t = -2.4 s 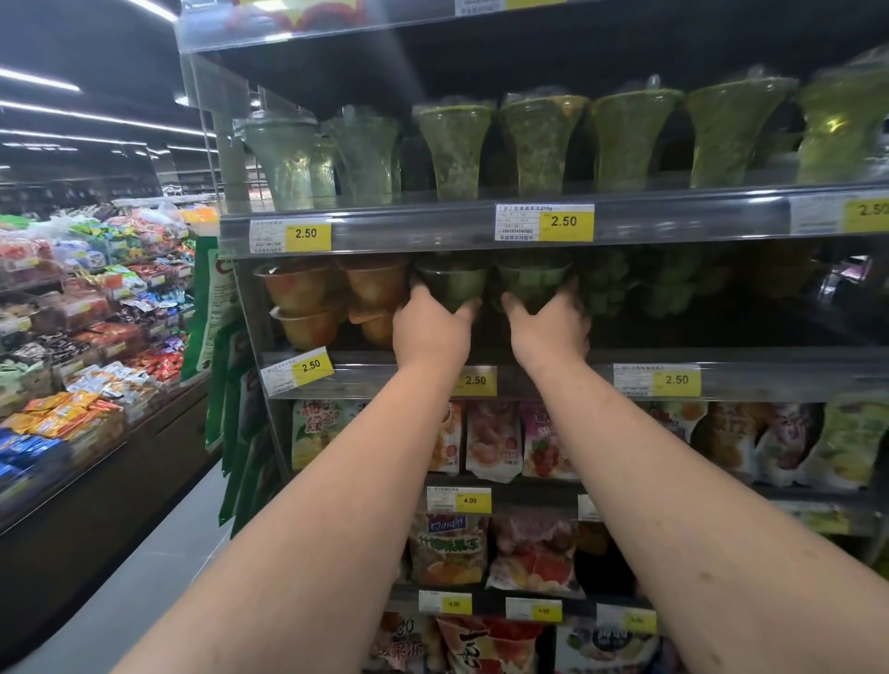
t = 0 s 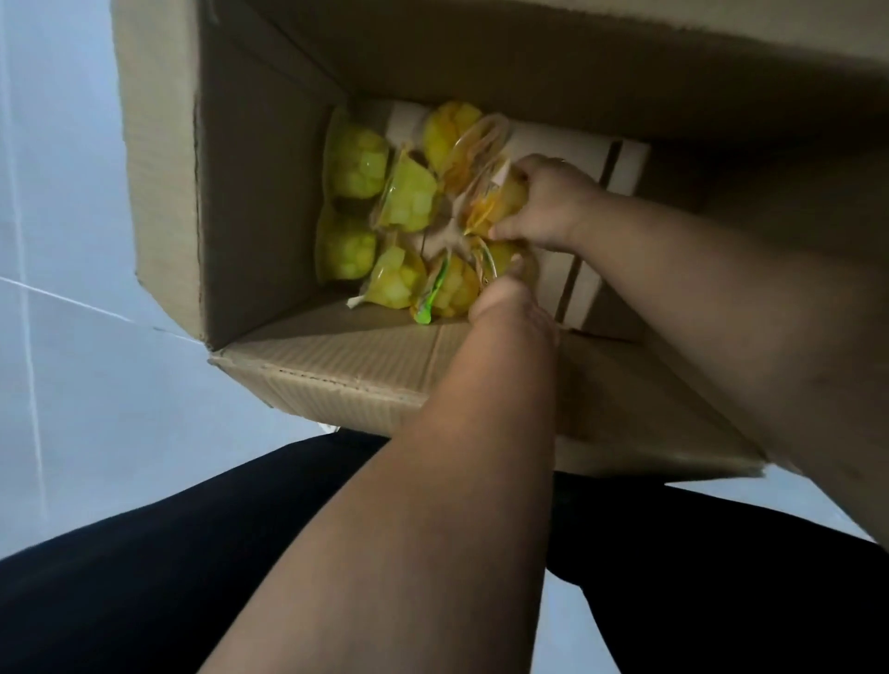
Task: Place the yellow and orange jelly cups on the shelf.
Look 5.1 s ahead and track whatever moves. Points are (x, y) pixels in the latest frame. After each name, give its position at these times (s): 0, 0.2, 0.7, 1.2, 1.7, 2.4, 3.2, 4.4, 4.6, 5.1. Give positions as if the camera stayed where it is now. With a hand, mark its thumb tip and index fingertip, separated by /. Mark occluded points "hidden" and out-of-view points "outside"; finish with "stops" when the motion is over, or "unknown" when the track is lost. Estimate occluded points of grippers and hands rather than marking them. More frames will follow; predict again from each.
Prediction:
yellow jelly cup with green-edged lid: hidden (503, 261) (514, 244) hidden hidden hidden hidden hidden hidden hidden
orange jelly cup: (496, 200) (491, 196) (611, 145) hidden hidden hidden hidden hidden hidden hidden
right hand: (485, 234)/(511, 168) (480, 236)/(507, 172) (547, 206)/(617, 141) unknown

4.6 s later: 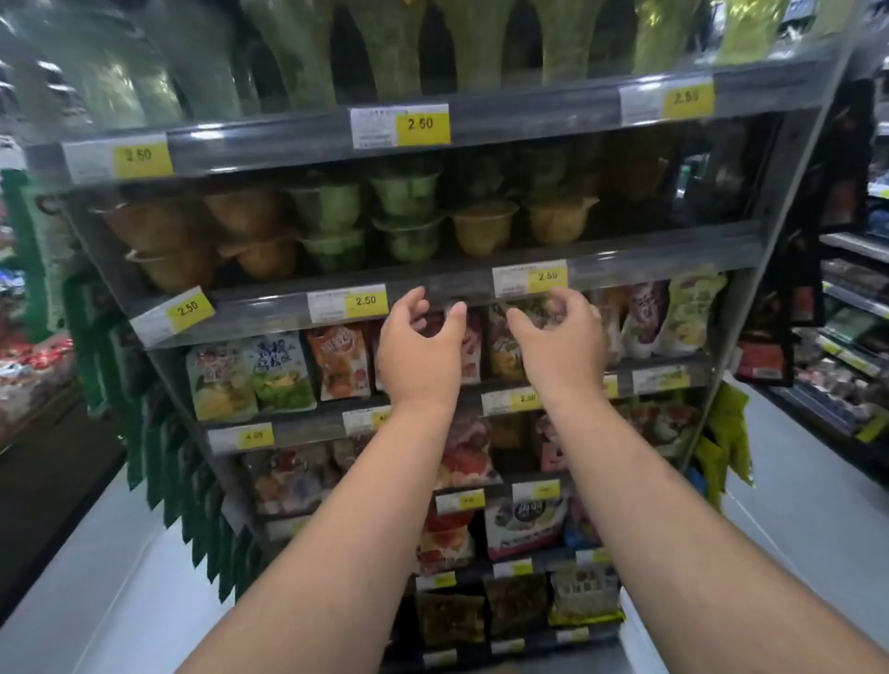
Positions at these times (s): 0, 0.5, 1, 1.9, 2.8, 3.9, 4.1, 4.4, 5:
yellow jelly cup with green-edged lid: outside outside outside outside outside outside outside outside (393, 526)
orange jelly cup: outside outside outside outside outside outside outside outside (461, 526)
left hand: (457, 306)/(422, 293) (402, 532)/(383, 516) outside outside outside outside outside outside (430, 545)/(369, 492)
right hand: (511, 307)/(547, 288) (434, 536)/(460, 512) outside/(443, 669) outside outside outside outside outside (444, 532)/(493, 489)

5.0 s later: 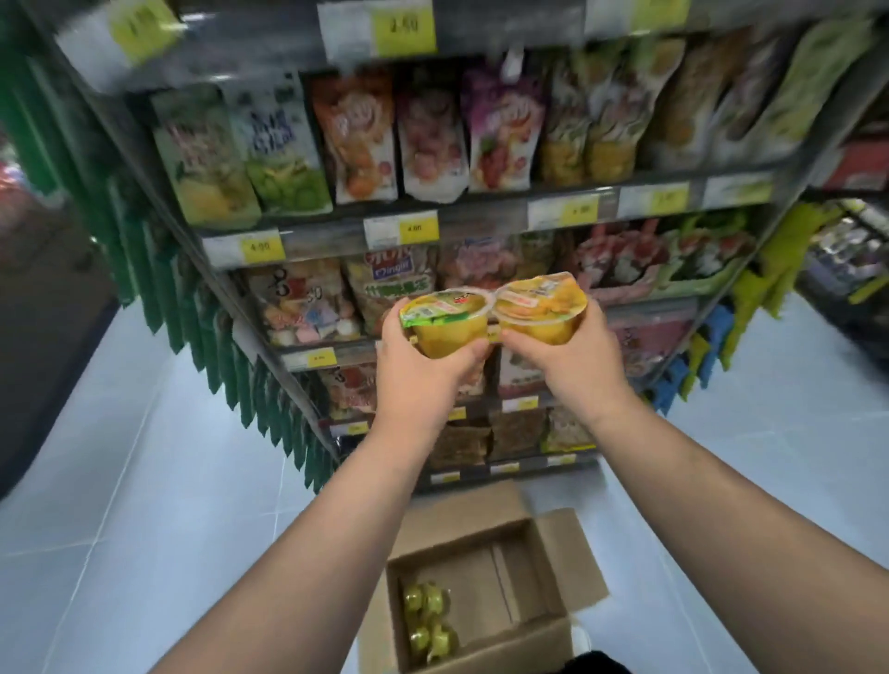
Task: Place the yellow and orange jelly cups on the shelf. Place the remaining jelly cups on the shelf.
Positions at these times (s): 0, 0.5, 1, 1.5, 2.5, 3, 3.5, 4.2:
yellow jelly cup with green-edged lid: (446, 321) outside outside outside outside stops
orange jelly cup: (540, 308) outside outside outside outside outside stops
left hand: (491, 339)/(411, 291) outside outside outside outside outside (387, 100)/(443, 94) (396, 540)/(383, 534)
right hand: (506, 326)/(557, 287) outside outside outside outside outside (539, 147)/(562, 116) (435, 523)/(450, 502)

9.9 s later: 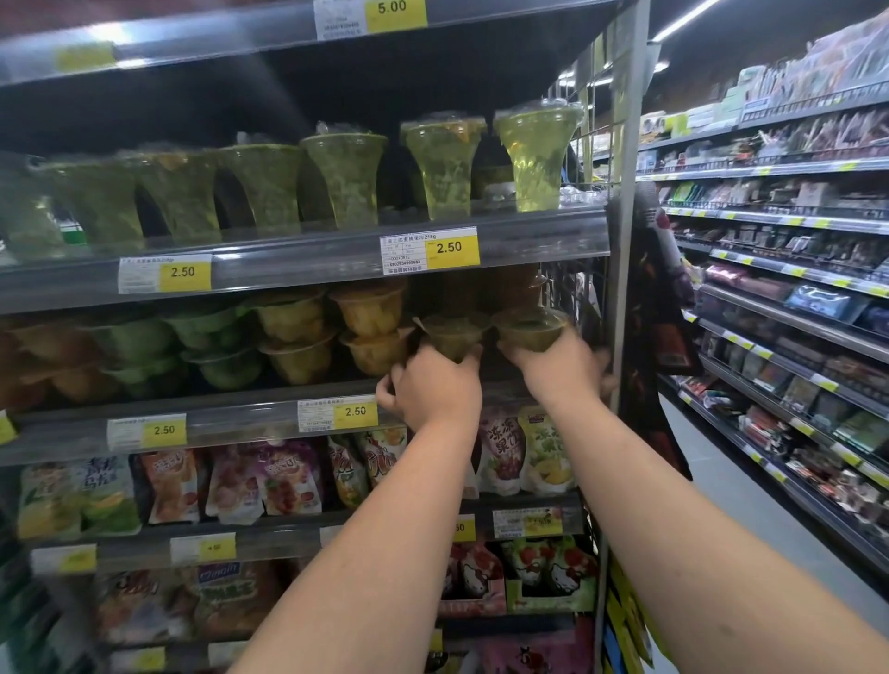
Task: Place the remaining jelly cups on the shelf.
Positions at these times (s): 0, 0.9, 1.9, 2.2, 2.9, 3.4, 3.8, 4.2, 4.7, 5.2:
yellow pineapple jelly cup: outside outside outside outside outside outside outside outside outside (57, 575)
yellow pineapple jelly cup: outside outside outside outside outside outside outside outside outside (139, 564)
left hand: (468, 337)/(448, 352) (415, 387)/(396, 372) outside outside outside outside outside outside outside (90, 593)/(69, 553)
right hand: (502, 334)/(537, 329) (481, 401)/(525, 377) outside outside outside outside outside outside outside (121, 577)/(201, 523)

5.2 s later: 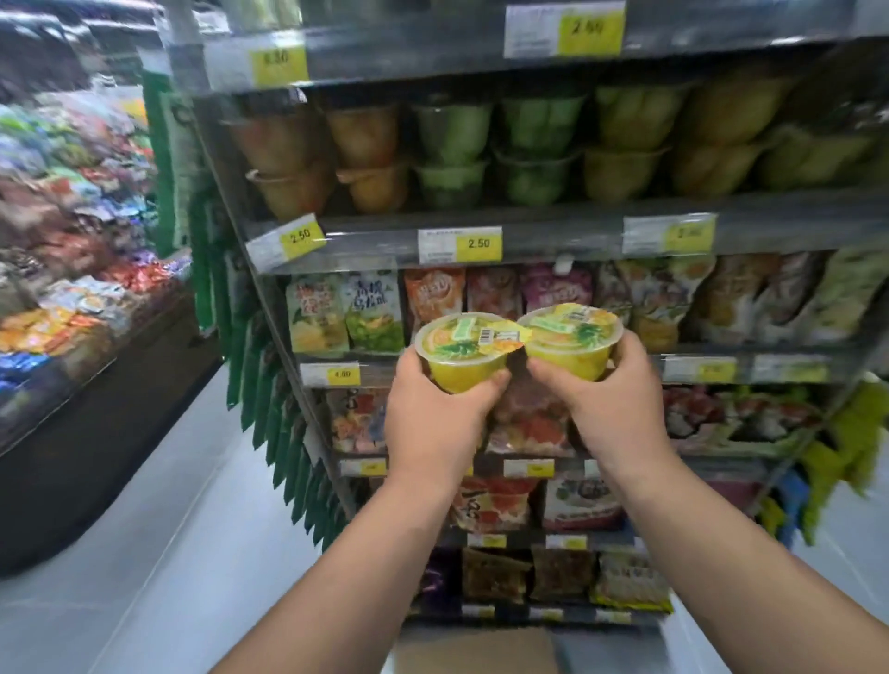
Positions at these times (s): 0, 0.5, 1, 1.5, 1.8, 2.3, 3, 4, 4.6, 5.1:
yellow pineapple jelly cup: (465, 352) (589, 218) outside outside outside (873, 82) (873, 90) stops
yellow pineapple jelly cup: (569, 342) (729, 226) outside outside outside outside outside stops
left hand: (505, 368)/(449, 338) (660, 238)/(572, 210) outside/(841, 110) outside/(841, 101) outside/(830, 108) outside/(816, 111) outside outside outside outside
right hand: (532, 357)/(579, 319) (669, 246)/(735, 213) outside outside outside outside outside outside outside outside

